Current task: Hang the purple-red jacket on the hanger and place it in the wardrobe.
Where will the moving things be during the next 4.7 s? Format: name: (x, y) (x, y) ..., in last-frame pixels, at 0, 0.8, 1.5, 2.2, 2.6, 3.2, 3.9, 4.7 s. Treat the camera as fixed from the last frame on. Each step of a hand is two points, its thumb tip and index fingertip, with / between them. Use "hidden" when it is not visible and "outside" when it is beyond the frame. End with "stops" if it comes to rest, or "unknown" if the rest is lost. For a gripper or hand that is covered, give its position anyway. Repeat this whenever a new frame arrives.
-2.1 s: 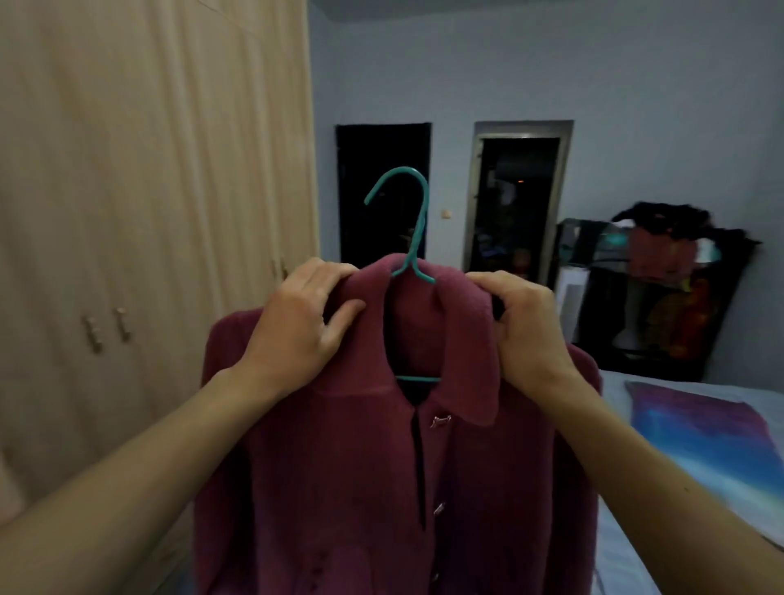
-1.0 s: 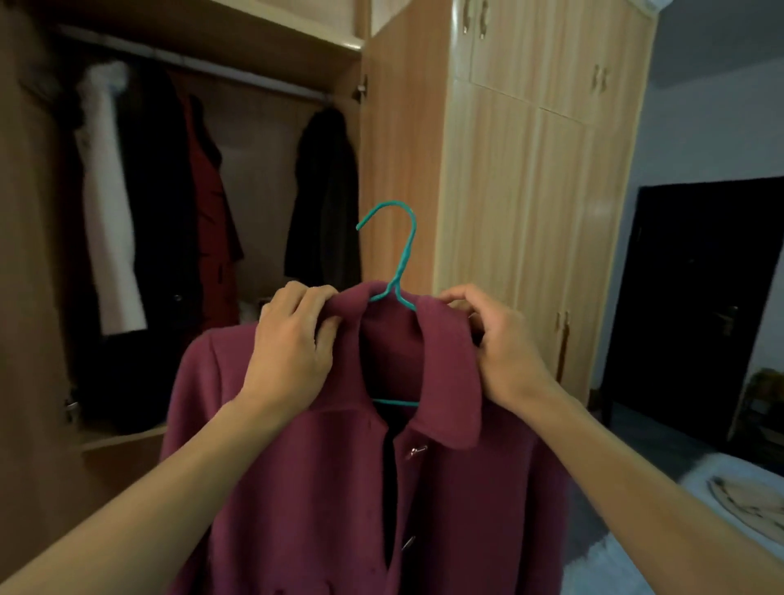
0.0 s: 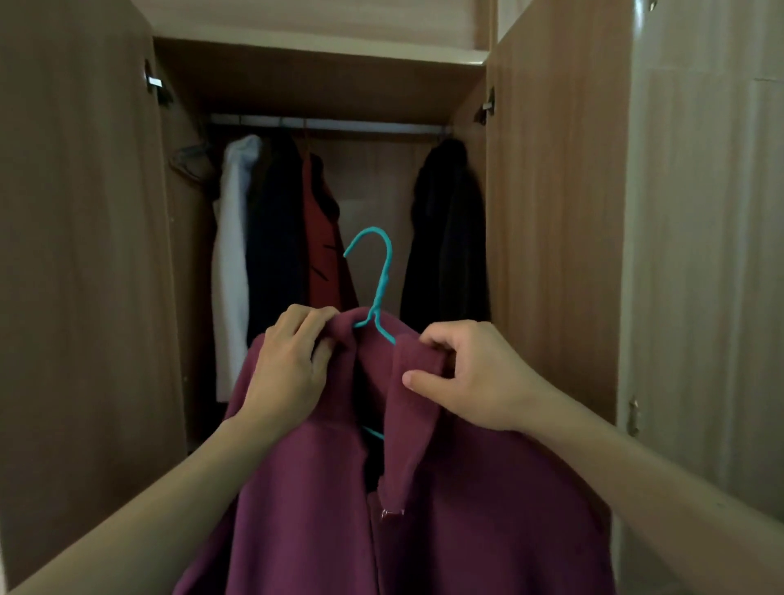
purple-red jacket on teal hanger: (392, 491) (365, 371) (395, 293) (376, 260) (360, 241) (358, 212) (353, 226) (345, 239)
left hand: (329, 337)/(335, 313) (351, 293)/(348, 292) (393, 243)/(387, 225) (382, 233)/(370, 205) (364, 215)/(359, 191) (361, 189)/(355, 165) (354, 192)/(351, 180) (341, 193)/(341, 180)
right hand: (403, 373)/(409, 364) (354, 274)/(357, 281) (381, 218)/(382, 225) (362, 185)/(365, 189) (348, 168)/(353, 168) (345, 146)/(352, 146) (337, 165)/(341, 163) (336, 176)/(332, 171)

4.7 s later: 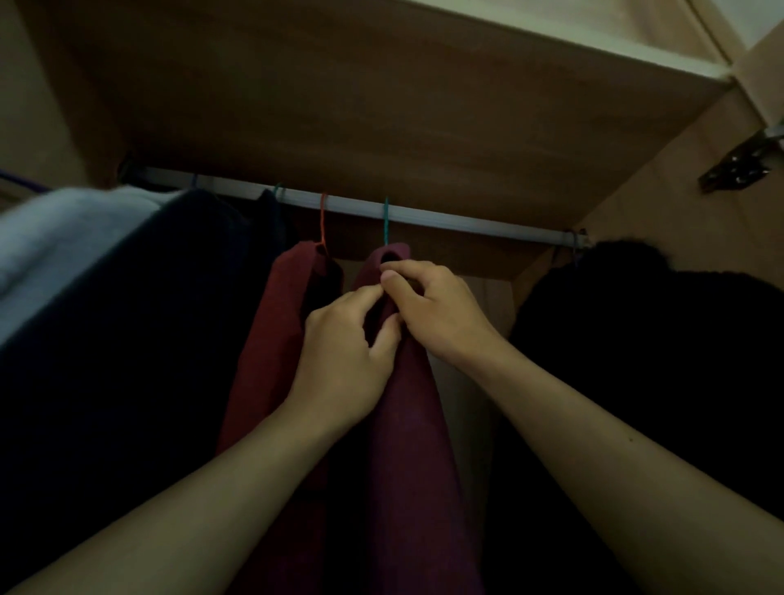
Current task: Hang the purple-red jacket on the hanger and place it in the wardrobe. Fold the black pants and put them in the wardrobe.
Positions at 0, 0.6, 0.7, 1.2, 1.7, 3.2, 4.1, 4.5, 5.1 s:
purple-red jacket on teal hanger: (410, 466) outside outside outside outside hidden hidden hidden hidden
left hand: (401, 310)/(403, 277) (429, 320)/(395, 248) (437, 341)/(403, 266) outside/(427, 447) unknown
right hand: (386, 270)/(374, 264) (401, 289)/(390, 258) (417, 309)/(403, 278) (614, 581)/(555, 475) unknown

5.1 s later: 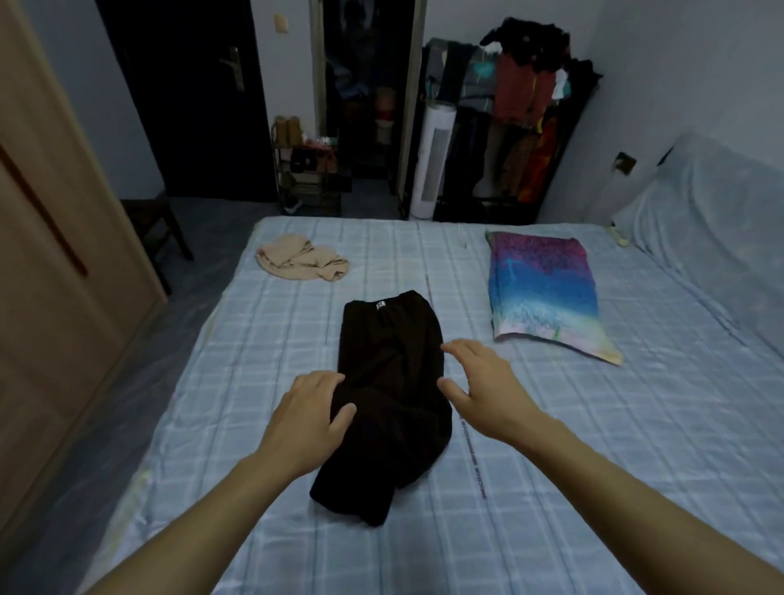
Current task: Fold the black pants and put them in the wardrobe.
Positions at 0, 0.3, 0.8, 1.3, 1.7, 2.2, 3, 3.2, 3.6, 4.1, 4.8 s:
black pants: (390, 395) (390, 395) (390, 395) (387, 391) (402, 384) (463, 415) (478, 549) (418, 555) (425, 531) (435, 480) (435, 480)
left hand: (354, 401)/(342, 371) (355, 405)/(344, 382) (354, 417)/(339, 377) (364, 406)/(361, 394) (381, 400)/(371, 393) (467, 443)/(456, 422) outside outside outside (410, 569)/(379, 540) (514, 549)/(478, 500)
right hand: (440, 376)/(443, 340) (412, 381)/(415, 354) (385, 420)/(394, 388) (404, 414)/(405, 413) (439, 393)/(442, 396) (552, 421)/(563, 435) outside outside outside (507, 516)/(497, 504) (515, 496)/(481, 479)

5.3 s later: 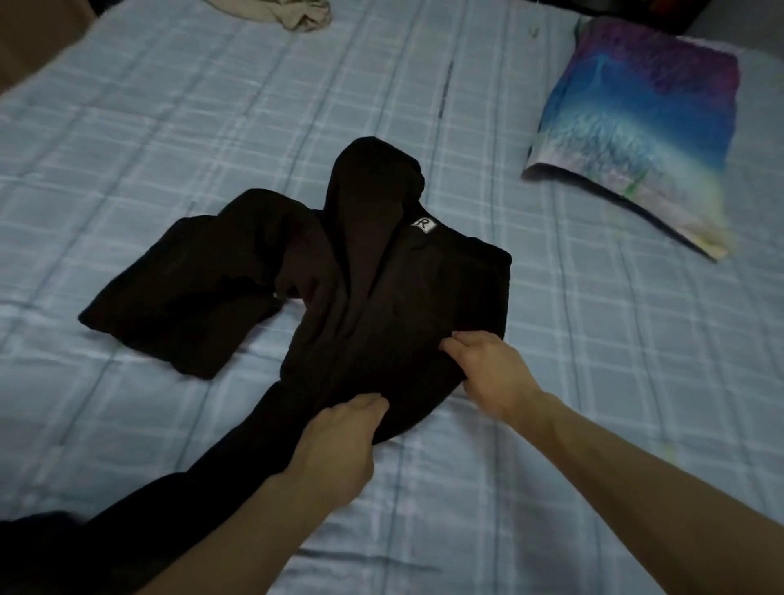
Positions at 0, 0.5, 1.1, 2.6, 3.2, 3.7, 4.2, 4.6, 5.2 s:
black pants: (361, 337) (379, 388) (403, 336) (403, 336) (321, 287) (213, 296) (238, 326) (312, 356) (298, 363)
left hand: (365, 432)/(389, 399) (364, 562)/(394, 545) (193, 398)/(185, 364) outside outside outside outside (58, 349)/(62, 262) (2, 414)/(42, 329)
right hand: (466, 364)/(438, 341) (515, 548)/(499, 523) (307, 406)/(312, 364) (25, 354)/(34, 300) (84, 304)/(90, 268) (40, 334)/(19, 285) (61, 366)/(75, 307) (201, 351)/(230, 288) (180, 429)/(151, 420)

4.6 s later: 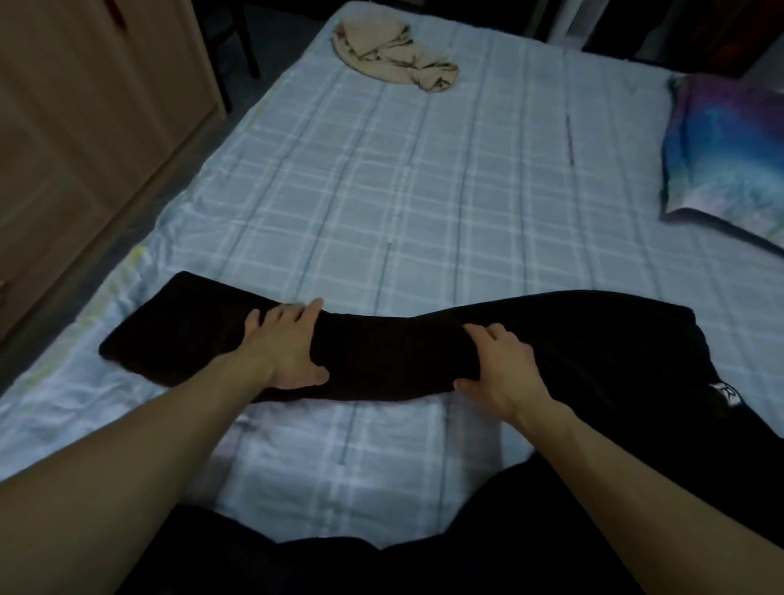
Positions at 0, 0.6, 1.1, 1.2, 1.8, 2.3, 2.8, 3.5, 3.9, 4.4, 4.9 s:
black pants: (600, 386) (567, 392) (550, 383) (540, 386) (537, 398) (547, 420) (547, 420) (525, 465) (531, 469) (530, 465) (527, 459)
left hand: (327, 374)/(319, 296) (327, 431)/(352, 356) (259, 462)/(309, 405) (229, 471)/(280, 411) (112, 410)/(150, 376) (279, 504)/(296, 463) outside/(400, 571) outside outside outside outside
right hand: (453, 379)/(468, 322) (461, 451)/(452, 442) (374, 453)/(354, 411) (374, 453)/(348, 414) (388, 428)/(368, 372) (450, 478)/(443, 423) outside/(565, 554) outside outside/(595, 559) outside/(658, 561) outside/(742, 545)

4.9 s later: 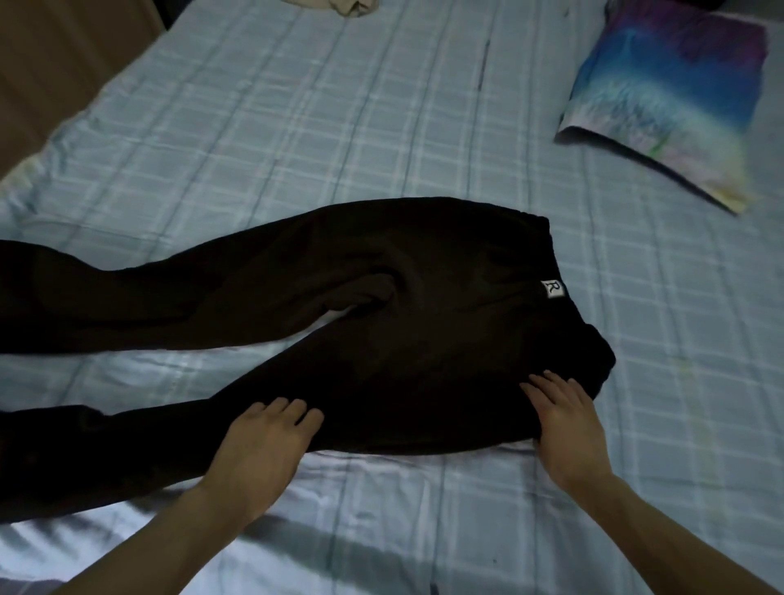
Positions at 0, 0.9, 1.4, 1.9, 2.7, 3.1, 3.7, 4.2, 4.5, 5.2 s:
black pants: (374, 337) (345, 263) (382, 266) (431, 257) (467, 194) outside hidden hidden hidden hidden
left hand: (277, 464)/(308, 430) (264, 215)/(272, 173) (358, 252)/(353, 229) (475, 186)/(458, 155) (524, 129)/(519, 122) unknown
right hand: (549, 434)/(531, 394) (486, 188)/(493, 149) (434, 239)/(432, 216) (546, 223)/(559, 226) (579, 168)/(591, 152) outside unknown

